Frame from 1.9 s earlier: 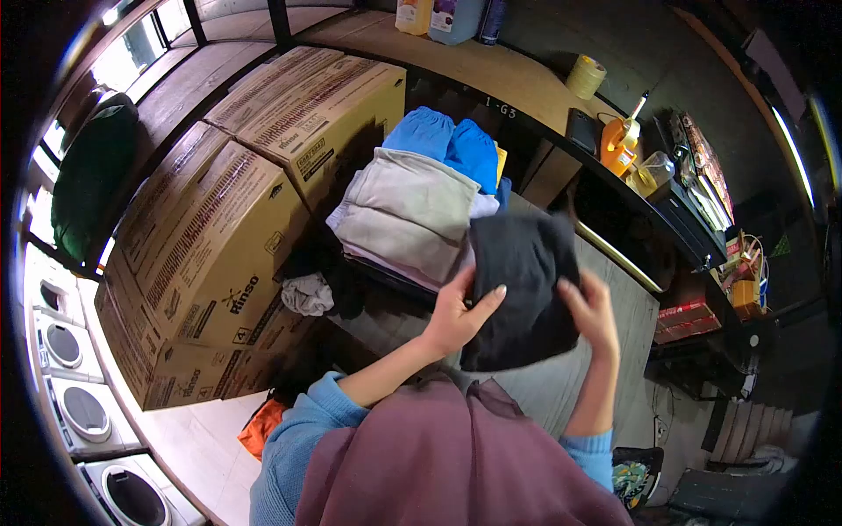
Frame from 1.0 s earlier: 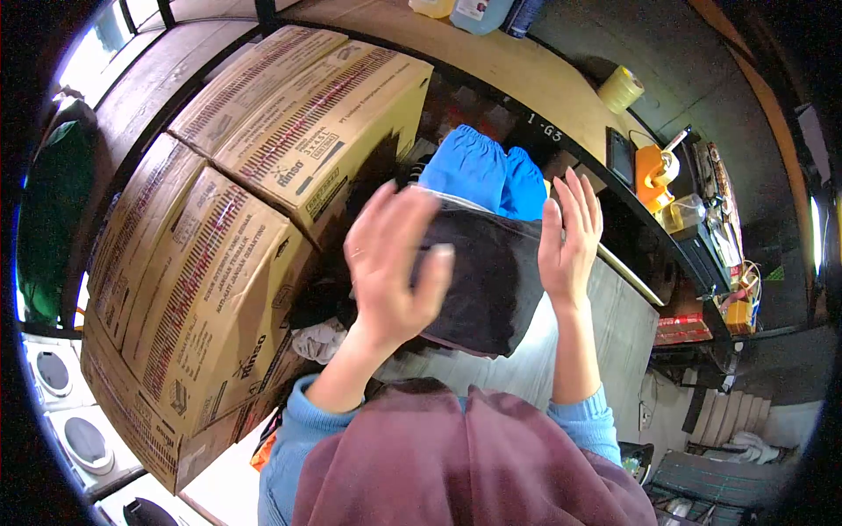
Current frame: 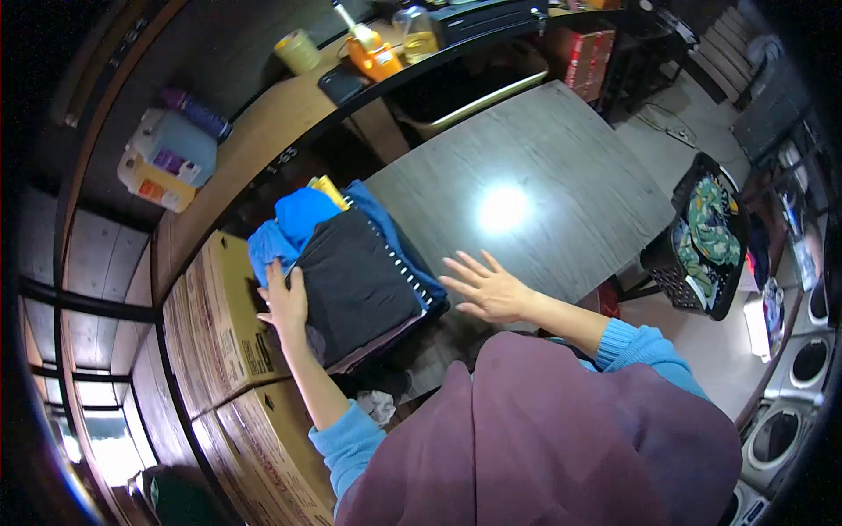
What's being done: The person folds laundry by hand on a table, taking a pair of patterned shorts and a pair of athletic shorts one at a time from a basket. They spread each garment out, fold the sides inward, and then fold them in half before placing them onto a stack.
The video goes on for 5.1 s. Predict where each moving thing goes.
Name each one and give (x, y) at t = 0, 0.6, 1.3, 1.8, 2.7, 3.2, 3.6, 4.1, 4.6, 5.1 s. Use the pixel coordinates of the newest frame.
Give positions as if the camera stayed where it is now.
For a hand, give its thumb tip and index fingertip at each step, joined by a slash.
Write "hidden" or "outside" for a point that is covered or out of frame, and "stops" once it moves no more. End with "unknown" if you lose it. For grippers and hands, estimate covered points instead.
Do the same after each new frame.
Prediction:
green animal-print pants: (712, 221) (712, 221) (712, 221) (712, 221) (712, 221) (712, 221) (712, 221) (709, 226) (700, 243) (710, 233)
left hand: (298, 268)/(273, 260) (344, 199)/(324, 175) (428, 227)/(396, 205) (407, 247)/(386, 214) (411, 250)/(390, 221) (396, 192)/(368, 183) (564, 224)/(542, 202) (601, 246)/(579, 225) (671, 198)/(674, 205) (695, 226)/(682, 208)
right hand: (462, 307)/(444, 278) (651, 237)/(654, 226) (608, 195)/(603, 188) (380, 166)/(386, 174) (360, 151)/(362, 158) (578, 217)/(569, 198) (606, 230)/(599, 211) (701, 243)/(705, 238) (715, 272)/(704, 258) (748, 206)/(732, 183)

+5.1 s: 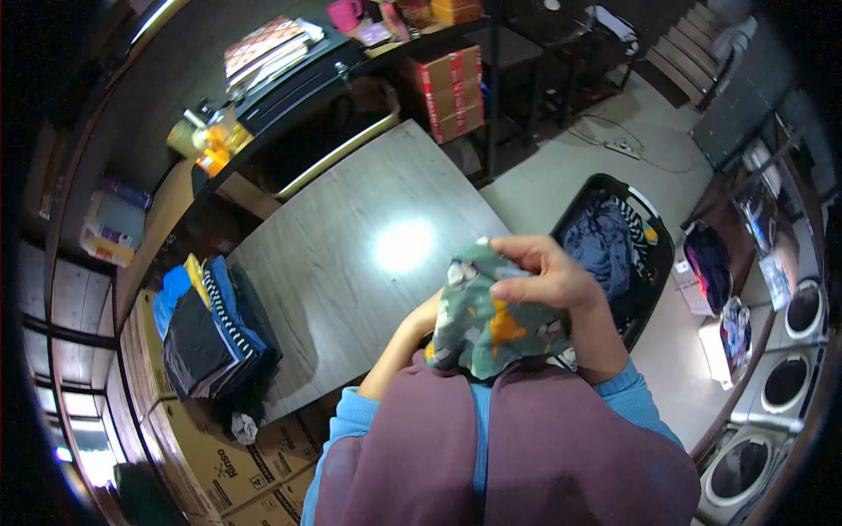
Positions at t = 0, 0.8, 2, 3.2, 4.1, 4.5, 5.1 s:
green animal-print pants: (489, 316) (370, 277) (242, 251) (223, 237) (196, 235) (229, 250) (227, 245)
left hand: (483, 300)/(483, 273) (313, 312)/(293, 302) (217, 253)/(213, 246) (166, 218)/(175, 215) (172, 214)/(176, 202) (171, 233)/(176, 218) (166, 249)/(170, 240)
right hand: (496, 298)/(470, 259) (405, 265)/(406, 253) (255, 210)/(268, 200) (221, 157)/(233, 155) (304, 220)/(309, 242) (283, 224)/(280, 241) (303, 217)/(298, 202)

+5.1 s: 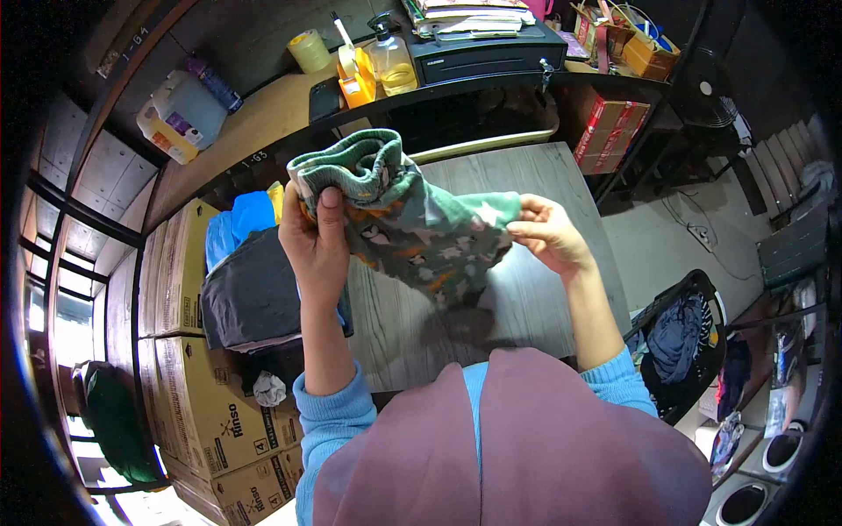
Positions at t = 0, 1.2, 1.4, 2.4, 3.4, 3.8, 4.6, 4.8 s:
green animal-print pants: (421, 224) (444, 299) (454, 298) (451, 283) stops
left hand: (331, 194)/(329, 177) (390, 314)/(383, 305) (415, 273)/(408, 265) (426, 257)/(423, 255) (387, 322)/(366, 318) (379, 320)/(360, 324) (368, 310)/(347, 311) (370, 313)/(348, 313)
right hand: (515, 227)/(506, 203) (529, 272)/(536, 265) (537, 292)/(544, 288) (509, 288)/(510, 276) (544, 267)/(562, 259) (543, 242)/(547, 239) (541, 259)/(544, 258) (551, 258)/(555, 254)

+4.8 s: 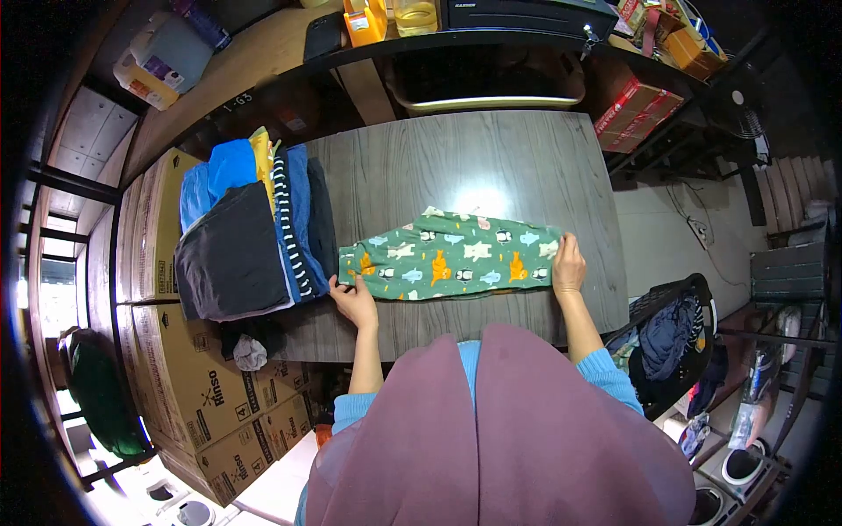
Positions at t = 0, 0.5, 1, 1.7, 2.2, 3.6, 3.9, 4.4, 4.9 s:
green animal-print pants: (450, 256) (459, 255) (451, 257) (435, 258) (440, 261) (401, 321) (192, 282) (197, 201) (176, 193)
left hand: (358, 277)/(335, 275) (369, 278)/(345, 275) (400, 261)/(395, 259) (386, 262)/(362, 247) (438, 302)/(413, 261) (364, 313)/(360, 309) (149, 265)/(155, 260) (166, 196)/(157, 189) (178, 193)/(176, 176)
right hand: (561, 239)/(566, 235) (557, 245)/(565, 243) (495, 237)/(509, 220) (473, 303)/(471, 270) (489, 290)/(478, 274) (452, 278)/(454, 290) (232, 205)/(239, 221) (237, 144)/(246, 138) (182, 195)/(182, 165)

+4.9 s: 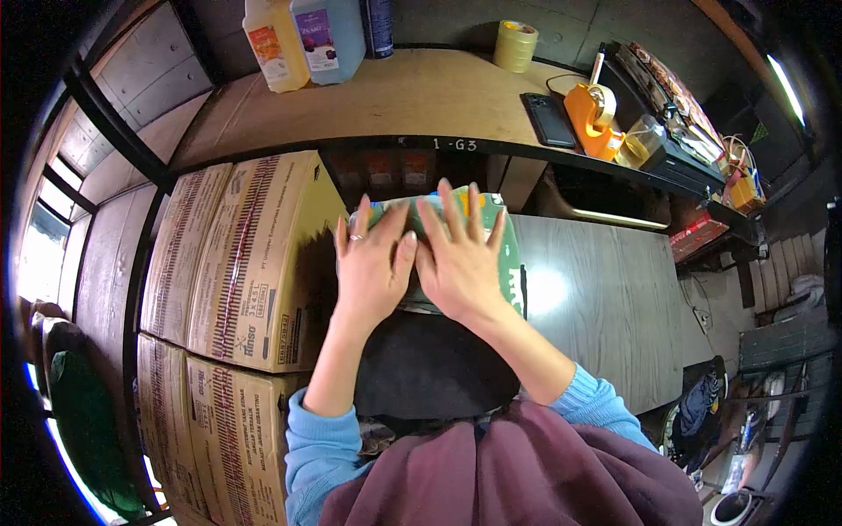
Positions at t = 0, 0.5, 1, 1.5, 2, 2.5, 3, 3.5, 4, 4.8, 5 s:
green animal-print pants: (428, 243) (448, 245) (442, 255) stops
green animal-print shirt: hidden hidden hidden (672, 420) (669, 414) (724, 437) (730, 436) (655, 416) (630, 378) (651, 381) (692, 336)
crumpled black garment: hidden hidden (671, 435) (671, 435) (671, 435) (671, 435) (671, 435) (695, 360) (693, 405) hidden hidden
left hand: (408, 239)/(398, 209) (420, 254)/(405, 215) (416, 253)/(392, 213) (593, 399)/(596, 381) (589, 421)/(585, 406) (643, 402)/(640, 390) (672, 435)/(674, 421) (646, 402)/(634, 400) (631, 400)/(633, 386) (637, 370)/(644, 353) (672, 348)/(694, 329)
right hand: (419, 246)/(432, 202) (427, 254)/(435, 216) (568, 381)/(577, 352) (665, 427)/(670, 426) (669, 419)/(671, 419) (740, 426)/(734, 427) (716, 470)/(713, 465) (704, 376)/(715, 375) (706, 424)/(712, 429) (691, 335)/(694, 326) (723, 311)/(731, 301)

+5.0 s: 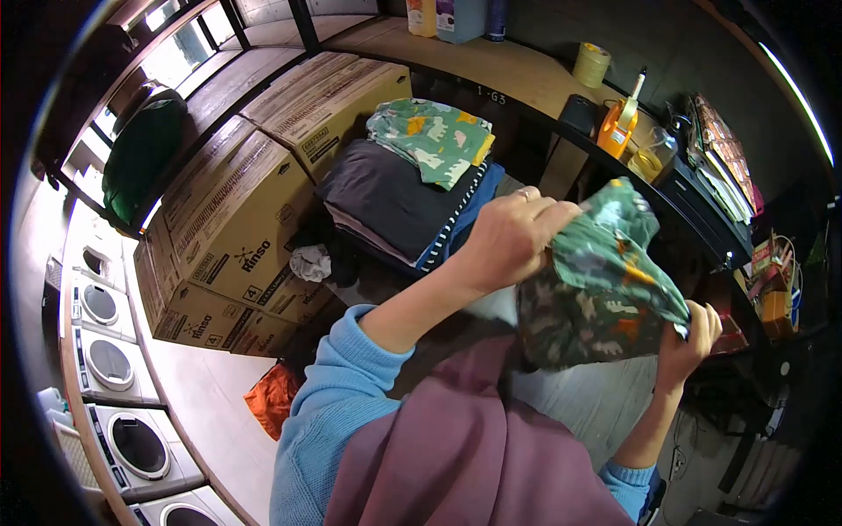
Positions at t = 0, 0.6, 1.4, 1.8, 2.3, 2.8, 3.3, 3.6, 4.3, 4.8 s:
green animal-print shirt: (599, 283) (536, 291) (547, 295) (507, 340) (514, 330) (520, 356) (516, 316) (460, 264) (529, 329) (519, 333)
left hand: (552, 248)/(573, 219) (523, 333)/(530, 326) (464, 262)/(473, 248) (443, 351)/(450, 347) (507, 293)/(499, 288) (456, 286)/(472, 269) (446, 263)/(447, 261) (411, 222)/(439, 214) (508, 291)/(507, 286) (465, 316)/(455, 297)
right hand: (668, 317)/(681, 305) (531, 342)/(540, 322) (656, 345)/(658, 332) (589, 404)/(594, 395) (563, 352)/(561, 340) (681, 432)/(690, 426) (665, 391)/(658, 380) (621, 401)/(607, 389) (596, 347)/(619, 334) (571, 361)/(597, 349)

